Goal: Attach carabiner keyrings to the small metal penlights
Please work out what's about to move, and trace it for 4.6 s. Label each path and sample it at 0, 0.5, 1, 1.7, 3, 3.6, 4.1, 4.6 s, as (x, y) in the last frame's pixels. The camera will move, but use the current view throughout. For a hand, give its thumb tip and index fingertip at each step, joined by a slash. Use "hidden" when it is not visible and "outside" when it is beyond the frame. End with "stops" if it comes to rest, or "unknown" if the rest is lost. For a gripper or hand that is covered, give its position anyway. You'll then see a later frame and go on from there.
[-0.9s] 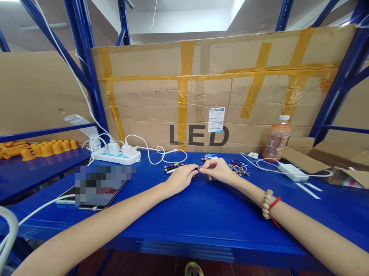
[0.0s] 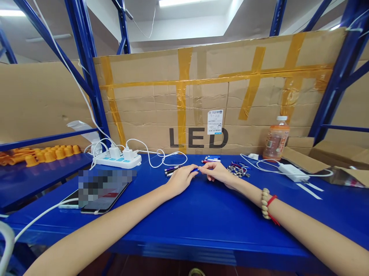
left hand: (198, 172)/(202, 169) (196, 171)/(200, 168) (193, 168)/(196, 171) (197, 176)/(198, 177) (197, 171)/(200, 168) (195, 168)/(198, 169) (195, 170)/(198, 172) (198, 174)/(198, 176)
right hand: (198, 169)/(202, 173) (197, 169)/(201, 172) (198, 168)/(196, 166) (201, 177)/(205, 177) (198, 168)/(202, 173) (199, 168)/(195, 164) (199, 171)/(196, 170) (201, 176)/(203, 176)

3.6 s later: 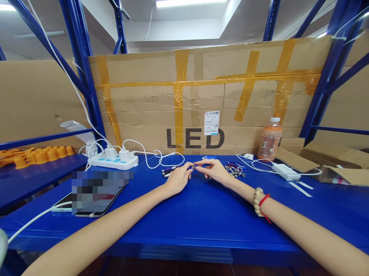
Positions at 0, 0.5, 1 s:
left hand: (192, 169)/(195, 169) (192, 170)/(195, 173) (195, 175)/(195, 177)
right hand: (196, 168)/(193, 165) (197, 172)/(194, 171) (198, 176)/(200, 176)

